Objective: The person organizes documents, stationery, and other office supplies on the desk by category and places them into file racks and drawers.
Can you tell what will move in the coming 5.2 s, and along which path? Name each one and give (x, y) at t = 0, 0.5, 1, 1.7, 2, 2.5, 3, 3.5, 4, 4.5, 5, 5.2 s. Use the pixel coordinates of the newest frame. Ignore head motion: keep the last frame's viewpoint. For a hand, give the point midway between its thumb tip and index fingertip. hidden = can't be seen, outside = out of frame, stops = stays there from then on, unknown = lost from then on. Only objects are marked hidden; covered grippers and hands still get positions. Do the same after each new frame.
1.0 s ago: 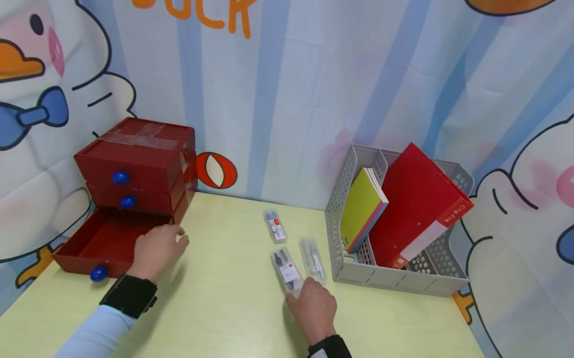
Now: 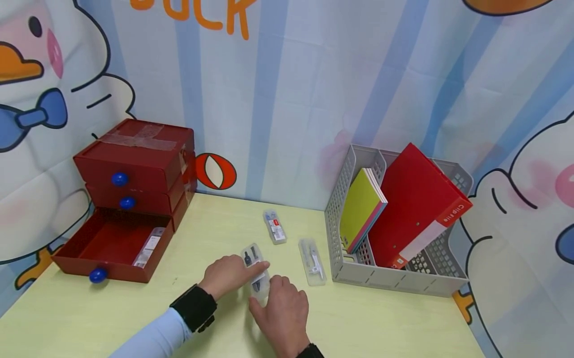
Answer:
clear case with dark compass: (257, 271) (247, 260) (223, 242) (156, 229) (137, 232) (135, 230) (134, 235) (136, 240) (138, 237) (136, 241) (133, 246) (133, 246)
left hand: (257, 264) (249, 257) (225, 242) (162, 236) (142, 239) (139, 236) (139, 241) (141, 247) (145, 243) (179, 235) (203, 244) (209, 248)
right hand: (264, 285) (265, 284) (276, 287) (282, 285) (282, 286) (282, 286) (282, 286) (283, 286) (293, 280) (310, 271) (310, 279) (307, 284)

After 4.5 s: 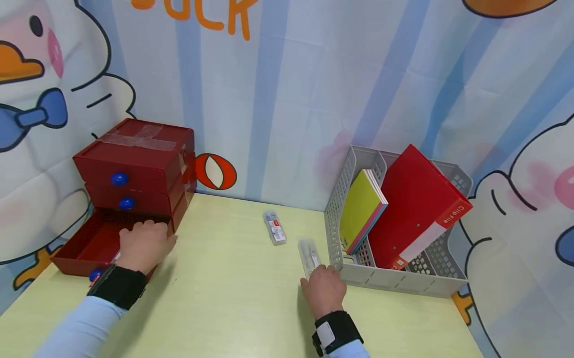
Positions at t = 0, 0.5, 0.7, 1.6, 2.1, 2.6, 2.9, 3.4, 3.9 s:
frosted case with silver compass: (311, 261) (313, 264) (309, 271) (267, 274) (259, 270) (254, 271) (240, 256) (205, 236) (140, 233)
left hand: (179, 235) (202, 244) (209, 249) (245, 266) (258, 266) (255, 264) (240, 250) (209, 237) (147, 239)
right hand: (310, 272) (310, 280) (307, 285) (275, 283) (263, 283) (259, 284) (268, 281) (282, 285) (282, 286)

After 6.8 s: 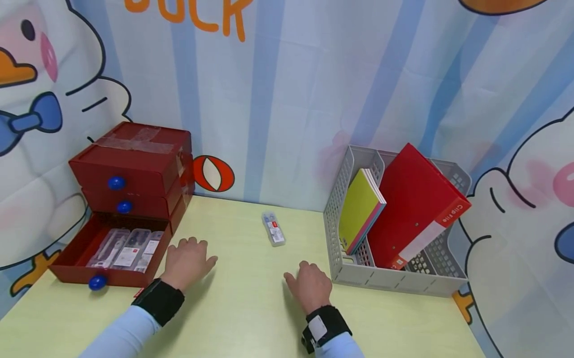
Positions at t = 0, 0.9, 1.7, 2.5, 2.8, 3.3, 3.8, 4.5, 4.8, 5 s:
clear case with red label and blue compass: (274, 229) (274, 229) (277, 243) (258, 264) (245, 262) (241, 258) (214, 243) (148, 236) (108, 235) (97, 233)
left hand: (215, 251) (222, 258) (223, 259) (243, 260) (248, 260) (244, 255) (217, 243) (154, 242) (117, 244) (105, 241)
right hand: (293, 267) (279, 244) (284, 255) (270, 275) (255, 276) (252, 277) (270, 279) (285, 279) stops

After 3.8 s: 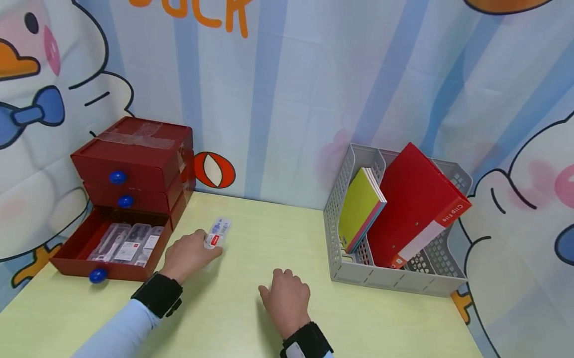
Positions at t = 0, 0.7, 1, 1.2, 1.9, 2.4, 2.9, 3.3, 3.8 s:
clear case with red label and blue compass: (214, 240) (148, 231) (109, 229) (98, 227) (99, 228) (97, 231) (89, 239) stops
left hand: (217, 240) (155, 237) (117, 239) (106, 235) (103, 231) (101, 237) (94, 244) (93, 274) (114, 273)
right hand: (270, 276) (284, 276) (284, 276) (284, 277) (286, 277) stops

